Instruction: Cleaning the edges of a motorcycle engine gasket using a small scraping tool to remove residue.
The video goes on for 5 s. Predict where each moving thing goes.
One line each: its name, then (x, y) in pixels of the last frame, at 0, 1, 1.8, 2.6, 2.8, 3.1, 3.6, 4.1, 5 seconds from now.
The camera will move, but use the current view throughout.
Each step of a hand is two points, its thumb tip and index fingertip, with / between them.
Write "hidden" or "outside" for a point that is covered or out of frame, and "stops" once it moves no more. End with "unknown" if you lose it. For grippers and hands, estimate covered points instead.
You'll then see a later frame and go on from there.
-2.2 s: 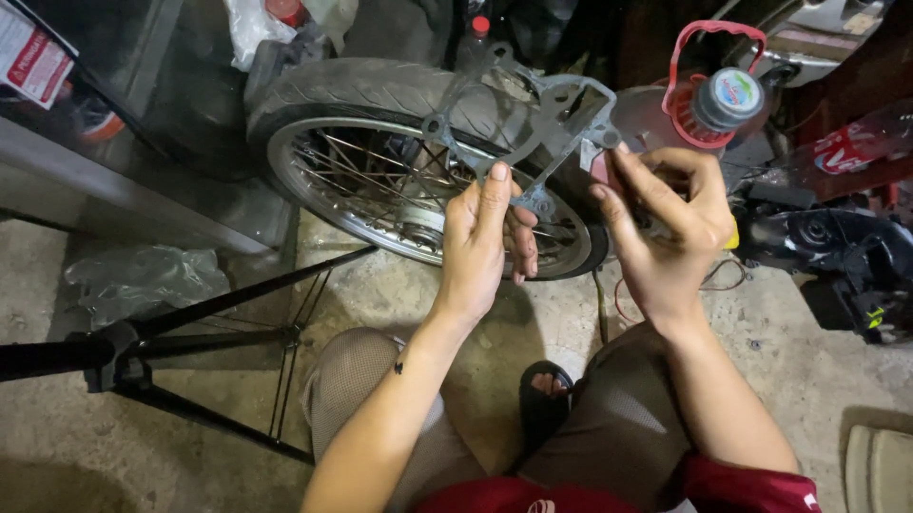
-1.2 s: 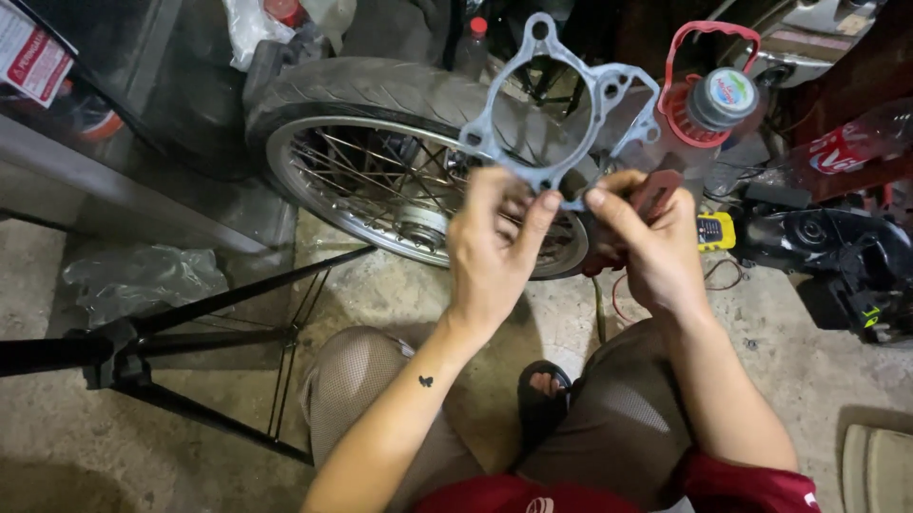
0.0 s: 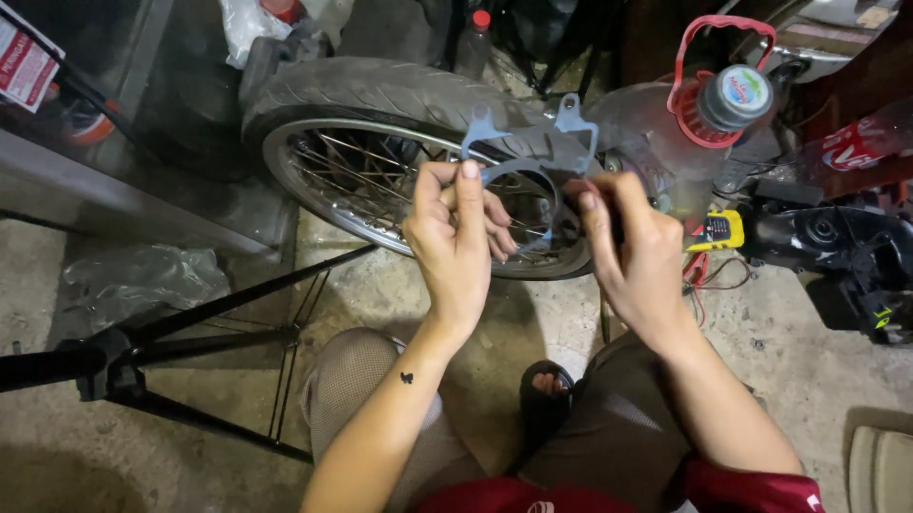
blue-gray metal engine gasket: (528, 174) (557, 207) (517, 288) (510, 313) (510, 317) (509, 318) (507, 319) (509, 318) (512, 294)
red utility knife: (616, 211) (668, 180) (639, 231) (635, 246) (634, 248) (631, 249) (632, 254) (634, 255) (631, 241)
left hand: (466, 173)/(484, 183) (519, 182)/(534, 188) (523, 232)/(521, 250) (532, 261)/(530, 274) (538, 263)/(532, 280) (537, 265)/(532, 279) (536, 261)/(527, 280) (534, 259)/(528, 274) (533, 238)/(535, 232)
right hand: (585, 196)/(575, 183) (648, 167)/(648, 139) (598, 228)/(584, 201) (587, 248)/(568, 231) (589, 251)/(569, 234) (587, 252)/(566, 235) (598, 261)/(567, 243) (593, 257)/(560, 237) (586, 238)/(577, 226)

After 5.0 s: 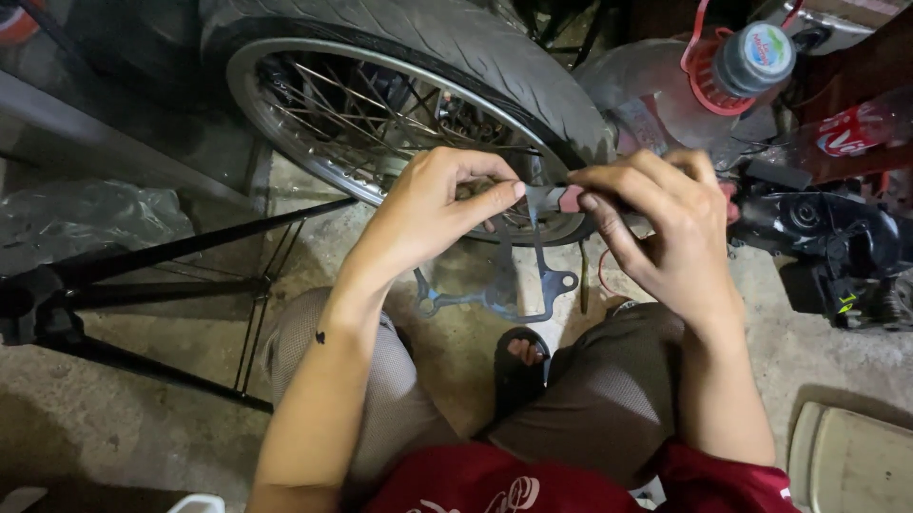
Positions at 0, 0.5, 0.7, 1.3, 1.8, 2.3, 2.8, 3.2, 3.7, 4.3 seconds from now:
blue-gray metal engine gasket: (496, 254) (492, 253) (490, 257) (488, 265) (488, 268) (497, 272) (584, 102) (543, 101) (492, 82) (475, 73)
red utility knife: (631, 202) (614, 216) (615, 221) (621, 223) (622, 229) (621, 221) (726, 184) (693, 184) (644, 175) (603, 185)
left hand: (524, 193)/(527, 187) (522, 188)/(518, 185) (526, 195)/(522, 198) (532, 194)/(521, 212) (533, 198)/(524, 215) (547, 219)/(537, 233) (458, 113)/(409, 78) (576, 168)/(577, 173) (548, 148)/(541, 149) (527, 138)/(531, 130)
right hand: (582, 196)/(573, 183) (567, 203)/(557, 184) (572, 211)/(559, 192) (576, 210)/(563, 194) (576, 216)/(568, 208) (559, 228)/(562, 229) (695, 140)/(700, 152) (644, 143)/(646, 148) (629, 154)/(622, 141) (580, 175)/(569, 119)

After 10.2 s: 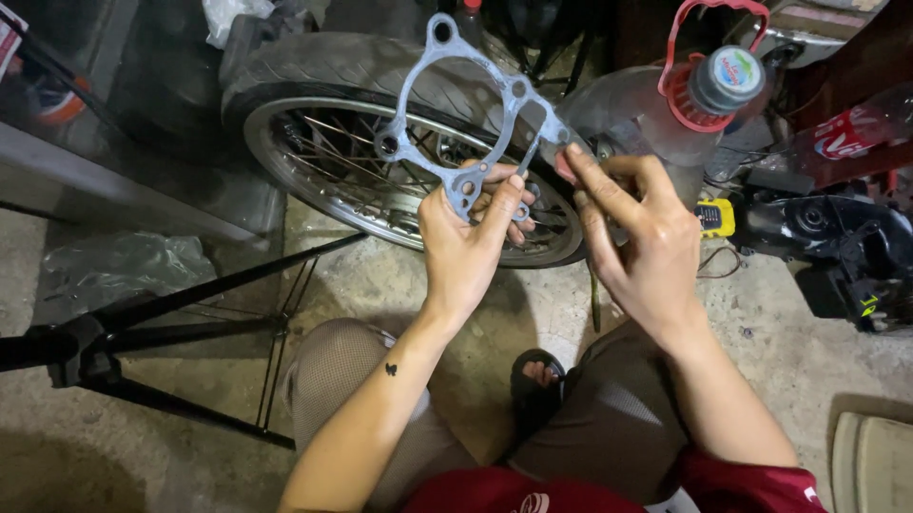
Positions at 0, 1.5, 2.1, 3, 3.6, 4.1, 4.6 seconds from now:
blue-gray metal engine gasket: (474, 121) (509, 177) (488, 173) (502, 180) (496, 169) (538, 113) (485, 117)
red utility knife: (605, 205) (633, 182) (611, 206) (619, 204) (632, 201) (643, 197) (605, 209)
left hand: (519, 181)/(523, 178) (556, 194)/(554, 183) (536, 184)/(530, 179) (548, 194)/(544, 186) (540, 184)/(538, 172) (541, 185)/(539, 156) (524, 175)/(520, 162)
right hand: (584, 200)/(571, 154) (634, 165)/(604, 140) (569, 198)/(573, 151) (574, 199)/(580, 162) (583, 206)/(584, 186) (609, 167)/(606, 165) (577, 190)/(571, 175)

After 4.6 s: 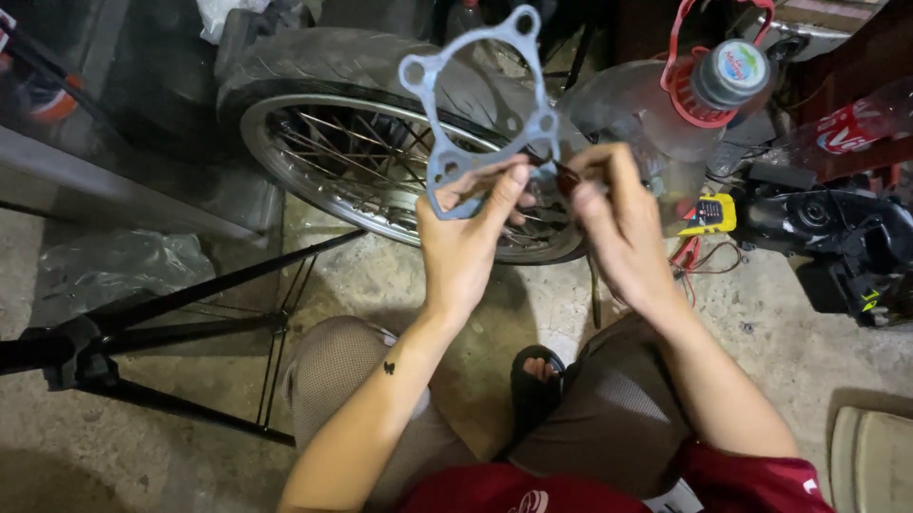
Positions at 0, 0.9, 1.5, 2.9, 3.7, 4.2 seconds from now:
blue-gray metal engine gasket: (484, 114) (504, 130) (507, 137) stops
red utility knife: (606, 207) (619, 205) (608, 202) (618, 198) (638, 198) (639, 197)
left hand: (524, 174)/(520, 159) (512, 171)/(517, 151) (510, 175)/(518, 158) (510, 180)/(517, 163) (509, 180)/(518, 170) (509, 185)/(515, 179)
right hand: (577, 188)/(571, 172) (576, 185)/(589, 180) (560, 207)/(585, 187) (558, 190)/(604, 183) (552, 195)/(604, 184) (555, 200)/(601, 187)

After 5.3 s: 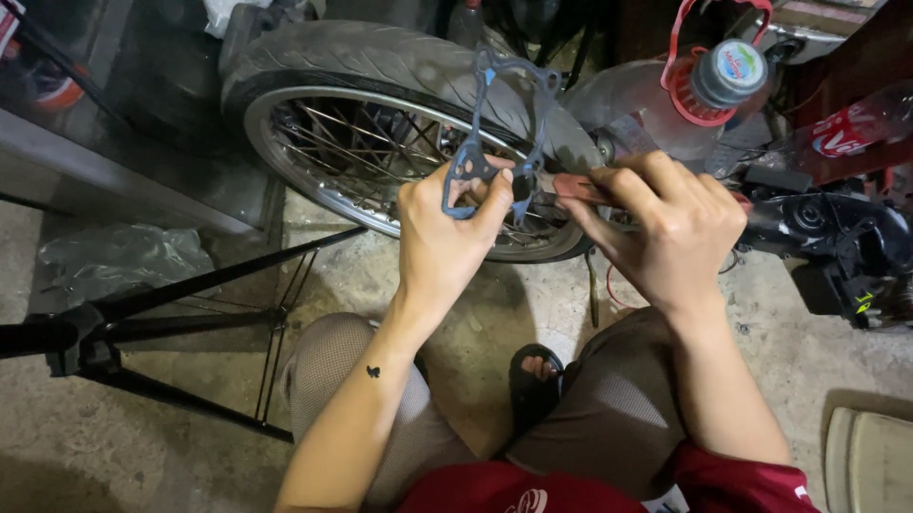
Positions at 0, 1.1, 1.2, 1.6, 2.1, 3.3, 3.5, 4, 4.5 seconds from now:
blue-gray metal engine gasket: (502, 137) (510, 140) (510, 140) (505, 138) (508, 139) (526, 135) (536, 137) (476, 107) (439, 96)
red utility knife: (628, 195) (613, 203) (613, 205) (616, 203) (613, 202) (628, 213) (632, 209) (600, 217) (564, 235)
left hand: (502, 176)/(510, 170) (507, 181)/(515, 176) (509, 180)/(515, 177) (503, 178)/(511, 172) (503, 178)/(517, 174) (530, 175)/(534, 164) (535, 181)/(540, 167) (492, 149)/(500, 138) (437, 139)/(489, 150)
right hand: (556, 187)/(606, 182) (555, 190)/(595, 193) (552, 194)/(591, 195) (561, 189)/(592, 196) (570, 187)/(588, 199) (592, 198)/(580, 184) (584, 197)/(586, 189) (570, 201)/(565, 200) (556, 202)/(542, 241)

